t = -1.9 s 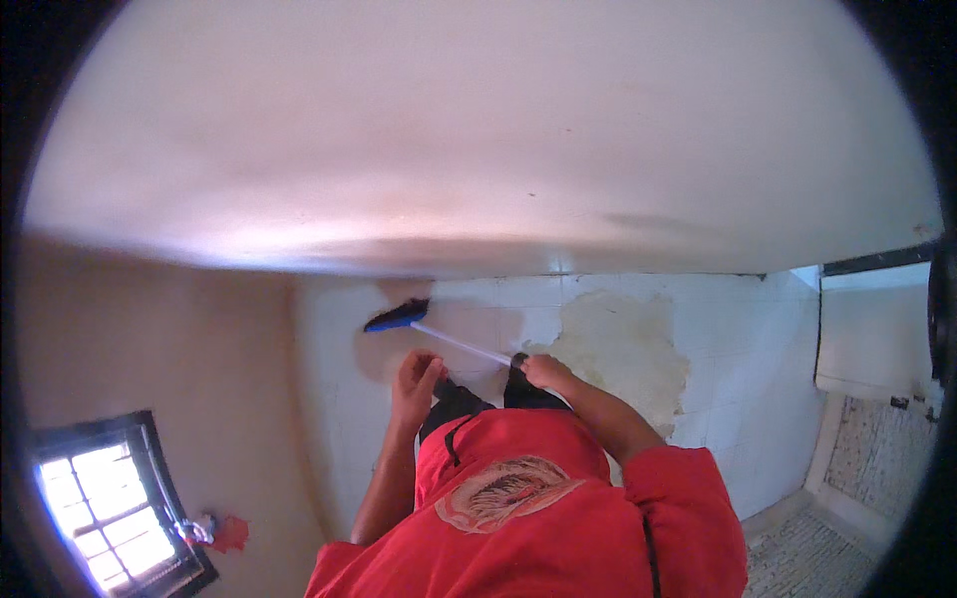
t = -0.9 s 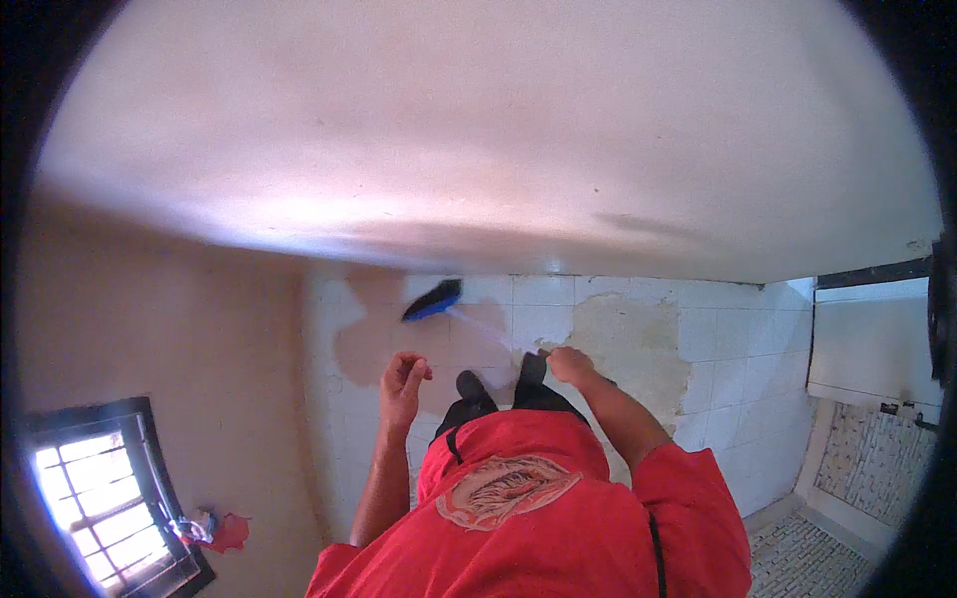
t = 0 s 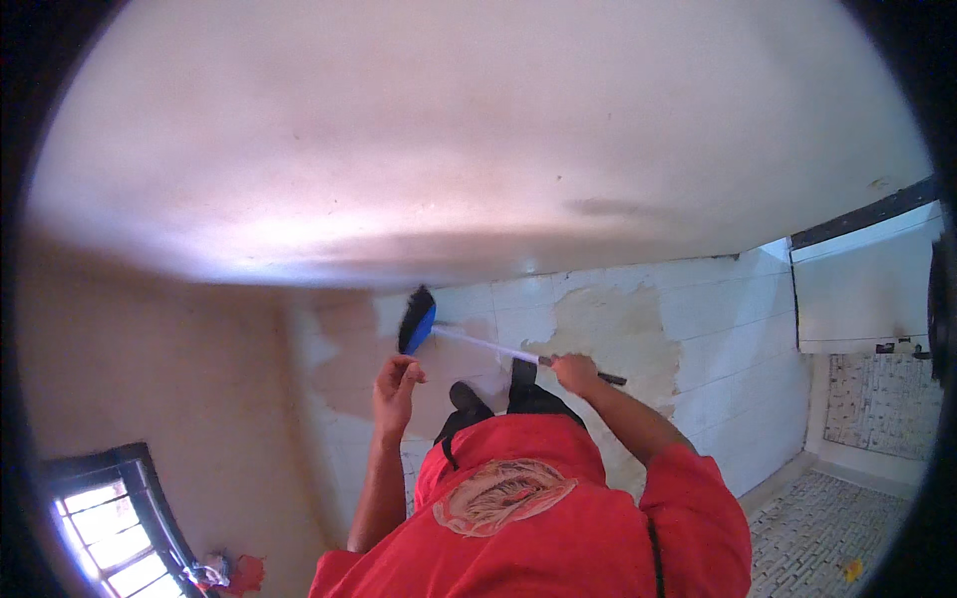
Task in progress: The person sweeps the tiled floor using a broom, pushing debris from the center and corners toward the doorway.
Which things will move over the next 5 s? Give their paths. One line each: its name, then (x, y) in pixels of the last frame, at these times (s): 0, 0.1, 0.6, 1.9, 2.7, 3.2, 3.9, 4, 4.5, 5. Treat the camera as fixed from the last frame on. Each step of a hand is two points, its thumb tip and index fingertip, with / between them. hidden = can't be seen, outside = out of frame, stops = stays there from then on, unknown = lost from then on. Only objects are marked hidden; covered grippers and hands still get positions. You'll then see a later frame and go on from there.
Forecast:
broom with blue head and black bristles: (478, 341) (529, 318) (620, 327) (647, 348) (709, 322) (627, 326) (673, 336) (645, 345) (711, 344) (640, 395)
left hand: (412, 366)/(413, 367) (402, 375)/(403, 376) (426, 370)/(429, 373) (578, 305)/(575, 308) (573, 309)/(570, 310) (589, 300)/(587, 301) (588, 297)/(585, 298) (604, 288)/(601, 289) (656, 270)/(654, 271) (720, 293)/(718, 293)
right hand: (566, 360)/(568, 360) (597, 343)/(598, 342) (670, 375)/(672, 376) (705, 425)/(701, 422) (705, 363)/(709, 367) (652, 368)/(651, 372) (688, 386)/(691, 392) (672, 394)/(669, 395) (702, 387)/(704, 388) (551, 474)/(548, 477)

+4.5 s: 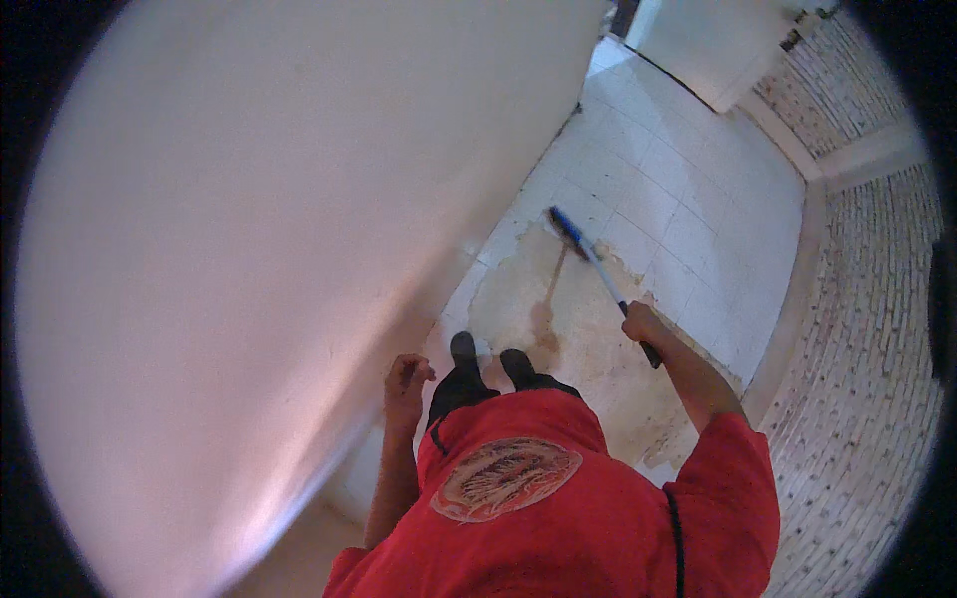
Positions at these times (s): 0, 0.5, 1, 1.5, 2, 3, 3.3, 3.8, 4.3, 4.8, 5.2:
broom with blue head and black bristles: (601, 272) (580, 370) (532, 426) (592, 322) (578, 375) (569, 508) (600, 470) (693, 341) (653, 406) (696, 353) (683, 327)
left hand: (424, 364)/(426, 363) (532, 270)/(531, 270) (545, 288)/(543, 289) (588, 295)/(585, 294) (648, 236)/(643, 237) (740, 332)/(736, 330) (748, 337)/(745, 335) (783, 344)/(779, 343) (790, 324)/(784, 322) (791, 299)/(786, 298) (785, 294)/(781, 292)
right hand: (627, 324)/(631, 319) (542, 512)/(543, 513) (482, 491)/(476, 497) (536, 418)/(528, 424) (527, 413)/(513, 424) (526, 518)/(519, 520) (564, 483)/(557, 484) (642, 366)/(636, 367) (602, 418)/(592, 423) (646, 389)/(636, 393) (639, 347)/(629, 353)

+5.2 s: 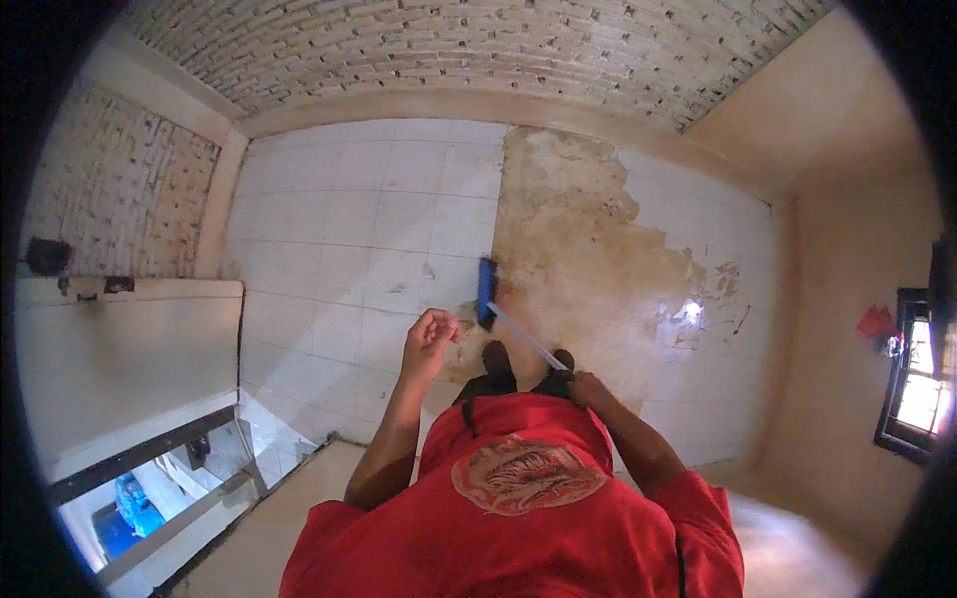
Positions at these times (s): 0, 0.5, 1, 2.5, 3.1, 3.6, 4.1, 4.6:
broom with blue head and black bristles: (517, 329) (641, 301) (726, 298) (522, 203) (498, 206) (701, 219) (704, 226) (607, 153)
left hand: (453, 321)/(453, 322) (525, 275)/(522, 279) (587, 234)/(583, 238) (470, 160)/(470, 164) (485, 149)/(484, 153) (573, 111)/(570, 117) (604, 104)/(601, 109) (593, 87)/(591, 93)
right hand: (566, 386)/(573, 386) (684, 393)/(686, 389) (734, 334)/(736, 332) (610, 252)/(614, 255) (580, 251)/(582, 255) (747, 284)/(749, 287) (726, 265)/(726, 266) (668, 202)/(671, 207)

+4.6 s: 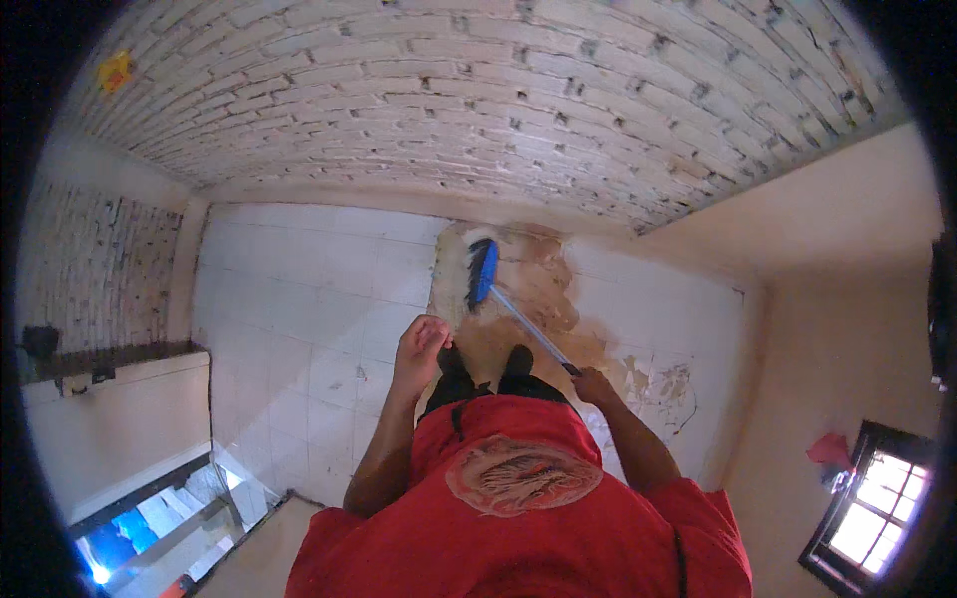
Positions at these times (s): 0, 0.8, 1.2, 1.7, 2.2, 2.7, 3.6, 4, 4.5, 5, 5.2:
broom with blue head and black bristles: (517, 312) (421, 299) (492, 303) (415, 292) (465, 323) (666, 395) (789, 351) (785, 322) (738, 333) (762, 332) (745, 328)
left hand: (446, 327)/(447, 329) (332, 317)/(335, 321) (317, 320)/(322, 324) (328, 320)/(329, 321) (364, 306)/(365, 308) (567, 274)/(562, 275) (747, 268)/(735, 275) (741, 255)/(732, 266) (773, 305)/(764, 313) (737, 335)/(728, 346) (704, 343)/(694, 356)
right hand: (574, 380)/(581, 380) (485, 345)/(497, 349) (519, 353)/(526, 350) (449, 334)/(450, 332) (517, 395)/(523, 396) (658, 460)/(657, 473) (775, 391)/(770, 395) (766, 348)/(764, 351) (739, 405)/(734, 412) (753, 384)/(749, 387) (732, 388)/(730, 391)

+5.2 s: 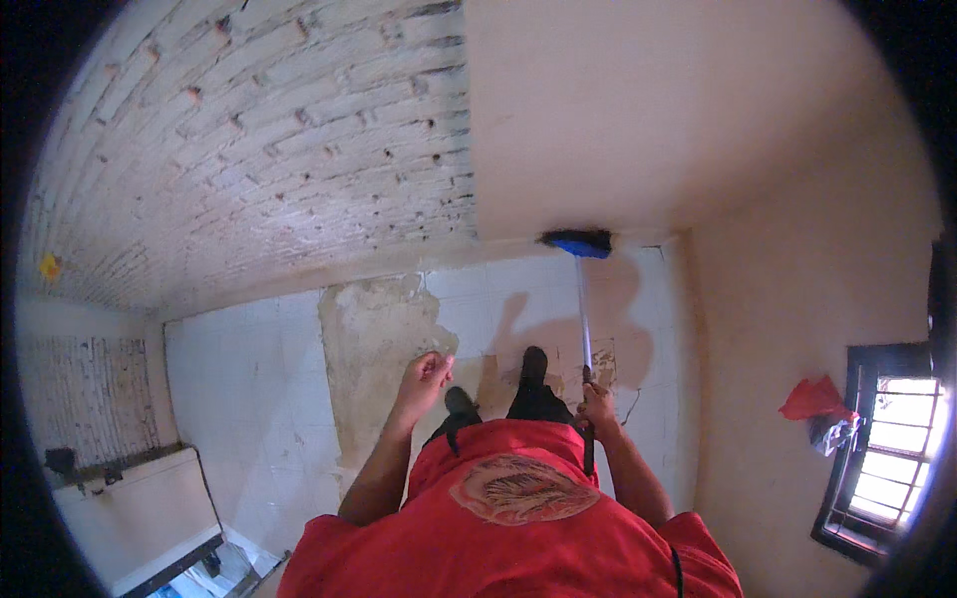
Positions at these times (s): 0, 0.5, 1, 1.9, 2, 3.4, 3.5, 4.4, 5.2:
broom with blue head and black bristles: (583, 306) (476, 342) (663, 345) (684, 285) (686, 283) (518, 308) (489, 310) (381, 327) (343, 318)
left hand: (450, 358)/(444, 375) (422, 348)/(415, 366) (470, 335)/(464, 352) (517, 323)/(515, 340) (514, 326)/(513, 342) (439, 403)/(449, 418) (433, 397)/(444, 411) (299, 424)/(310, 437) (256, 412)/(267, 422)
right hand: (585, 385)/(584, 390) (528, 430)/(533, 436) (665, 394)/(664, 402) (696, 318)/(700, 318) (693, 316)/(696, 316) (551, 349)/(551, 340) (520, 340)/(524, 332) (418, 354)/(423, 353) (367, 338)/(373, 332)

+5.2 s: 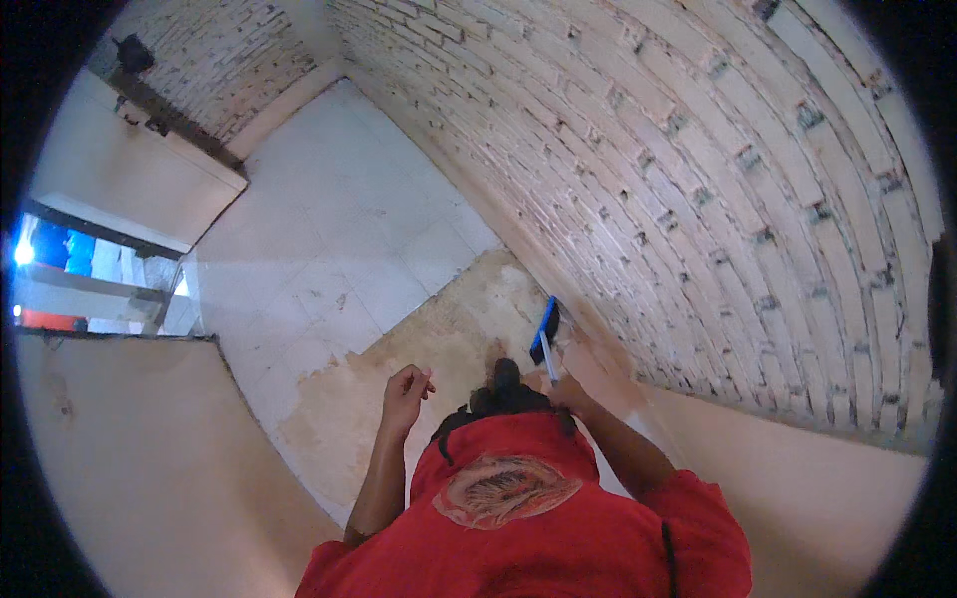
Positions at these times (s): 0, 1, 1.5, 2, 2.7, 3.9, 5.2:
broom with blue head and black bristles: (547, 354) (461, 262) (470, 265) (454, 268) (416, 253) (568, 441) (526, 369)
left hand: (428, 368)/(425, 387) (356, 239)/(352, 256) (363, 234)/(357, 250) (331, 254)/(327, 270) (372, 239)/(363, 253) (448, 340)/(429, 346) (392, 351)/(381, 362)
right hand: (549, 394)/(554, 393) (451, 310)/(466, 308) (454, 319)/(458, 313) (467, 339)/(475, 340) (438, 330)/(444, 329) (507, 506)/(517, 502) (497, 443)/(503, 442)

